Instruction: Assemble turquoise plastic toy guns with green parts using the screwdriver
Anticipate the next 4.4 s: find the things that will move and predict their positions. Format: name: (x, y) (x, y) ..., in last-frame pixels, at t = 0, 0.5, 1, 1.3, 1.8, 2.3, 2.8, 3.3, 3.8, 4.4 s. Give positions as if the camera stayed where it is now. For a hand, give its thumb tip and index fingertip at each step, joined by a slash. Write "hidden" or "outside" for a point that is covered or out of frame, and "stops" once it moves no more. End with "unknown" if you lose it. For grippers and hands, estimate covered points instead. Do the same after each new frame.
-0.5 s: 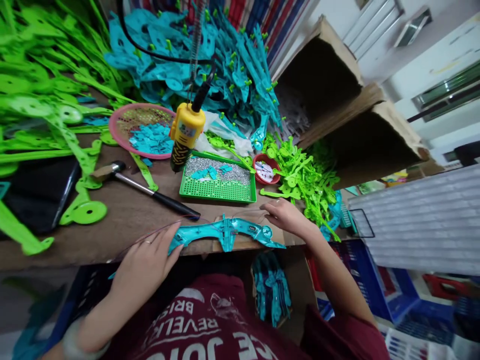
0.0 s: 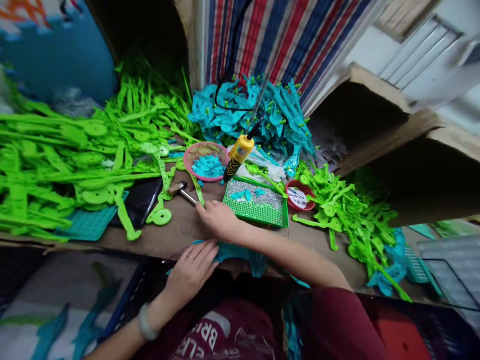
turquoise plastic toy body shell: (241, 253) (248, 260) (241, 261) (238, 269) (253, 246) (270, 242) (255, 241) stops
small black-handled hammer: (204, 209) (293, 214) (336, 249) (337, 261) stops
green plastic arm with round hub: hidden hidden hidden hidden hidden hidden hidden hidden (211, 200) (217, 221)
left hand: (215, 260)/(220, 248) (214, 258)/(221, 249) (181, 254)/(188, 242) (177, 255)/(183, 248) (181, 243)/(179, 248) (215, 214)/(220, 217) (193, 186)/(198, 188) (157, 139)/(135, 139) (215, 213)/(216, 212) (216, 240)/(221, 231)
right hand: (206, 214)/(202, 211) (291, 222)/(281, 206) (333, 253)/(334, 236) (298, 272)/(301, 250) (281, 261)/(272, 239) (229, 253)/(224, 231) (253, 211)/(246, 206) (247, 219)/(242, 217) (223, 231)/(216, 231) (220, 237)/(219, 238)

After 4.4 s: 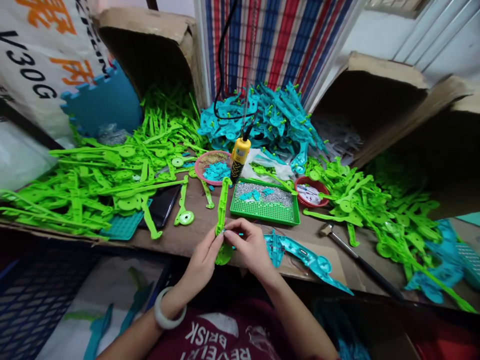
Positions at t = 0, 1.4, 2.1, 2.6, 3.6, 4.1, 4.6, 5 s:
green plastic arm with round hub: (222, 218) (230, 226) (212, 222) (207, 216) (230, 243) (236, 233) (233, 233) (235, 238)
left hand: (222, 235)/(228, 228) (225, 239)/(230, 248) (212, 225)/(220, 229) (206, 222)/(216, 219) (231, 243)/(238, 232) (237, 239)/(241, 238) (233, 239)/(234, 246) (233, 245)/(236, 245)
right hand: (224, 231)/(224, 232) (225, 240)/(232, 244) (233, 232)/(229, 235) (223, 245)/(225, 229) (239, 227)/(236, 232) (243, 230)/(246, 235) (240, 232)/(237, 230) (243, 238)/(241, 242)

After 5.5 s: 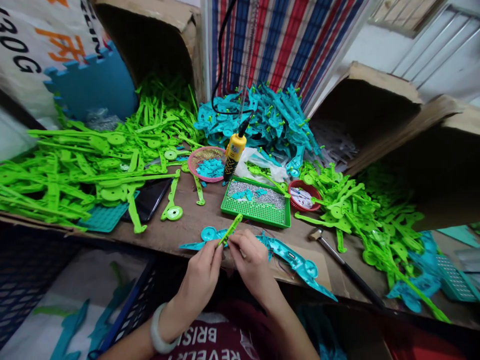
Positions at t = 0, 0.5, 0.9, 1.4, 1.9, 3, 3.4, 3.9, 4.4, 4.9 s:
turquoise plastic toy body shell: (263, 241) (263, 241) (263, 241) (263, 241) (263, 241) (263, 241) (252, 242) (262, 241) (268, 245) (267, 244)
green plastic arm with round hub: (224, 238) (227, 241) (225, 243) (219, 238) (219, 243) (224, 239) (166, 219) (197, 216) (204, 216) (202, 215)
left hand: (221, 248)/(226, 249) (222, 250)/(227, 252) (221, 251)/(227, 248) (216, 244)/(219, 252) (214, 248)/(219, 253) (222, 259)/(225, 260) (179, 227)/(179, 225) (206, 220)/(204, 222) (216, 226)/(211, 233) (214, 243)/(217, 231)
right hand: (230, 242)/(226, 245) (234, 243)/(232, 246) (231, 243)/(232, 246) (225, 241)/(222, 239) (228, 242)/(224, 244) (225, 223)/(225, 218) (227, 252)/(220, 242) (239, 264)/(231, 267) (259, 248)/(249, 236) (224, 246)/(222, 242)

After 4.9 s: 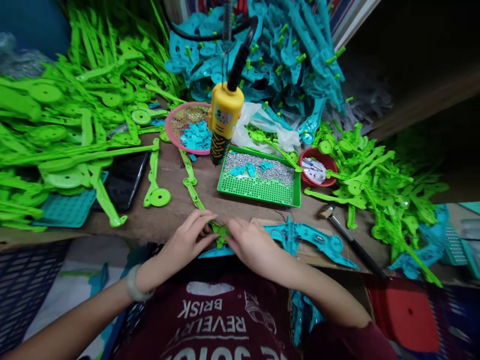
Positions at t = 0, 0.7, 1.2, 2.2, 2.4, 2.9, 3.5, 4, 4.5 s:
turquoise plastic toy body shell: (277, 233) (275, 227) (275, 228) (279, 233) (279, 233) (277, 231) (264, 241) stops
green plastic arm with round hub: (197, 200) (183, 212) (183, 217) (195, 228) (198, 224) (207, 218) stops
left hand: (215, 231)/(218, 218) (208, 231)/(213, 231) (214, 224)/(209, 229) (241, 247)/(240, 234) (242, 246)/(242, 232) (242, 249)/(243, 237) (240, 244)/(243, 240) (239, 244)/(249, 241) (245, 244)/(250, 242)
right hand: (226, 236)/(225, 229) (234, 231)/(229, 229) (232, 236)/(231, 236) (247, 230)/(239, 234) (249, 230)/(241, 234) (252, 232)/(247, 230) (260, 235)/(256, 236) (264, 235)/(257, 235) (259, 234)/(255, 234)

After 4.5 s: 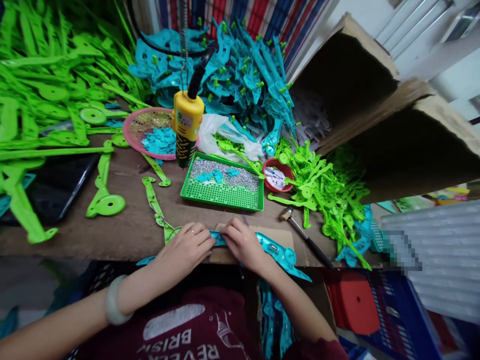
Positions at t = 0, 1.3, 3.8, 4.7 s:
turquoise plastic toy body shell: (225, 240) (225, 238) hidden (238, 235)
green plastic arm with round hub: (159, 216) (160, 213) (161, 201) (161, 201)
translucent white plastic blade piece: hidden hidden (346, 145) (161, 240)
right hand: (223, 235)/(219, 235) (227, 236)/(219, 237) (354, 146)/(345, 153) (199, 232)/(199, 230)

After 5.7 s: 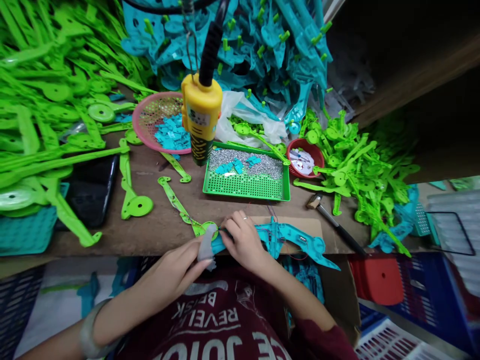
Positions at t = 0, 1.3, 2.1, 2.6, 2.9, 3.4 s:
translucent white plastic blade piece: (208, 245) (176, 222) (188, 208) (165, 202) stops
left hand: (207, 260)/(214, 245) (186, 218)/(181, 220) (190, 209)/(185, 185) (147, 51)/(139, 41) outside (87, 235)/(130, 221)
right hand: (221, 230)/(221, 233) (220, 252)/(217, 231) (230, 232)/(221, 223) unknown

